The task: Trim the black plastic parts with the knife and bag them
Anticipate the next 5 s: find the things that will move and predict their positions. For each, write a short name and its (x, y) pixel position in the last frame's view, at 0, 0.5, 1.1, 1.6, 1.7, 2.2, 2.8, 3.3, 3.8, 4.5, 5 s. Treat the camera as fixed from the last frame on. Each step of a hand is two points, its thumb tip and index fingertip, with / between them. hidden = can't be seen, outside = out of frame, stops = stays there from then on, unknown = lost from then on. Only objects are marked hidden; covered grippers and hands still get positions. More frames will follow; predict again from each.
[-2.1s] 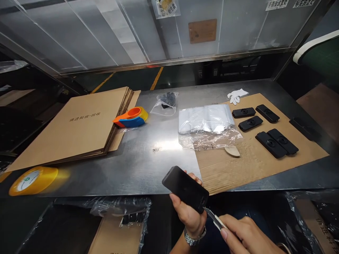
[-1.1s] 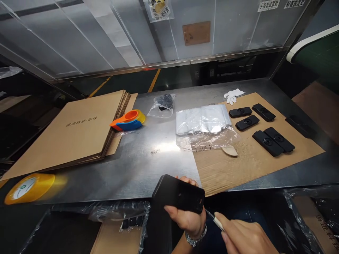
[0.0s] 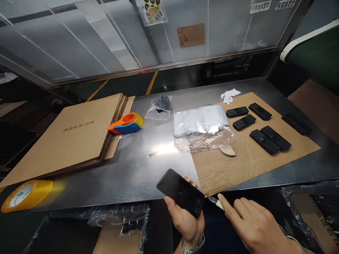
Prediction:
black plastic part: (181, 193) (188, 190) (188, 190) (189, 190) (190, 191) (190, 190) (191, 190) (191, 192) (216, 194) (228, 214) (229, 219)
utility knife: (221, 205) (228, 206) (230, 209) (231, 210) (231, 209) (231, 208) (229, 207) (229, 236) (223, 211) (232, 187) (237, 185)
left hand: (165, 197)/(180, 179) (175, 187)/(189, 175) (176, 187)/(189, 175) (176, 190)/(189, 175) (177, 189)/(190, 175) (178, 186)/(191, 175) (178, 186)/(194, 176) (179, 191)/(193, 176) (208, 182)/(223, 190) (219, 191)/(235, 205) (221, 195)/(241, 220)
right hand: (237, 214)/(219, 196) (235, 208)/(227, 205) (237, 213)/(223, 198) (239, 213)/(225, 199) (239, 213)/(224, 199) (238, 212)/(225, 197) (236, 211)/(225, 199) (225, 223)/(228, 248) (219, 216)/(229, 222) (225, 195)/(221, 179) (229, 189)/(233, 198)

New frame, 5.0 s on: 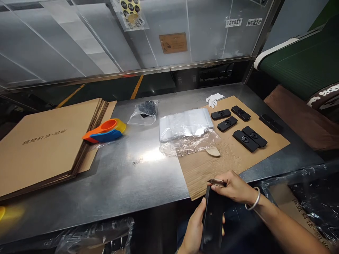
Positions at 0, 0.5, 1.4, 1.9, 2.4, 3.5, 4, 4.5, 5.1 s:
black plastic part: (213, 217) (199, 203) (208, 209) (203, 205) (202, 205) (202, 191) (201, 205) (202, 206) (203, 209)
utility knife: (219, 183) (214, 202) (215, 176) (217, 194) (232, 159) (223, 190) (209, 194) (210, 196) (210, 192)
left hand: (205, 195)/(224, 217) (192, 192)/(206, 196) (198, 196)/(212, 199) (198, 190)/(214, 194) (194, 188)/(210, 189) (177, 187)/(189, 181) (191, 196)/(192, 187) (194, 196)/(193, 186) (194, 200)/(194, 188)
right hand: (211, 188)/(216, 196) (209, 215)/(208, 199) (208, 183)/(207, 181) (215, 219)/(209, 182) (232, 161)/(229, 154) (214, 190)/(213, 188) (214, 197)/(205, 188) (213, 201)/(207, 190) (215, 196)/(210, 188)

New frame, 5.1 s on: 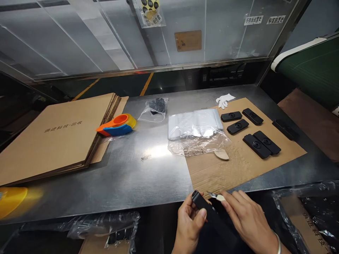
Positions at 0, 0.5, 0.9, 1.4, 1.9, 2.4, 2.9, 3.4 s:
black plastic part: (213, 216) (214, 216) (214, 216) (214, 219) (214, 214) (219, 222) stops
utility knife: (221, 199) (222, 203) (221, 203) (222, 194) (240, 161) (244, 171) stops
left hand: (204, 206)/(203, 192) (206, 205)/(205, 193) (206, 206)/(206, 194) (206, 208)/(206, 195) (206, 200)/(202, 185) (215, 214)/(217, 195) (216, 216)/(221, 200) (215, 211)/(220, 197)
right hand: (225, 203)/(219, 194) (226, 207)/(217, 195) (224, 206)/(217, 194) (225, 196)/(219, 190) (240, 163)/(241, 160) (215, 201)/(209, 199) (216, 196)/(214, 200) (218, 208)/(210, 198)

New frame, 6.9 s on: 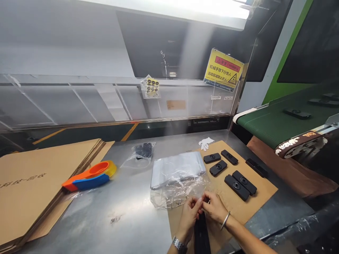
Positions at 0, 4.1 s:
black plastic part: (202, 234) outside
clear plastic bag: (192, 194) outside
left hand: (200, 197)/(199, 205) outside
right hand: (200, 201)/(203, 204) outside

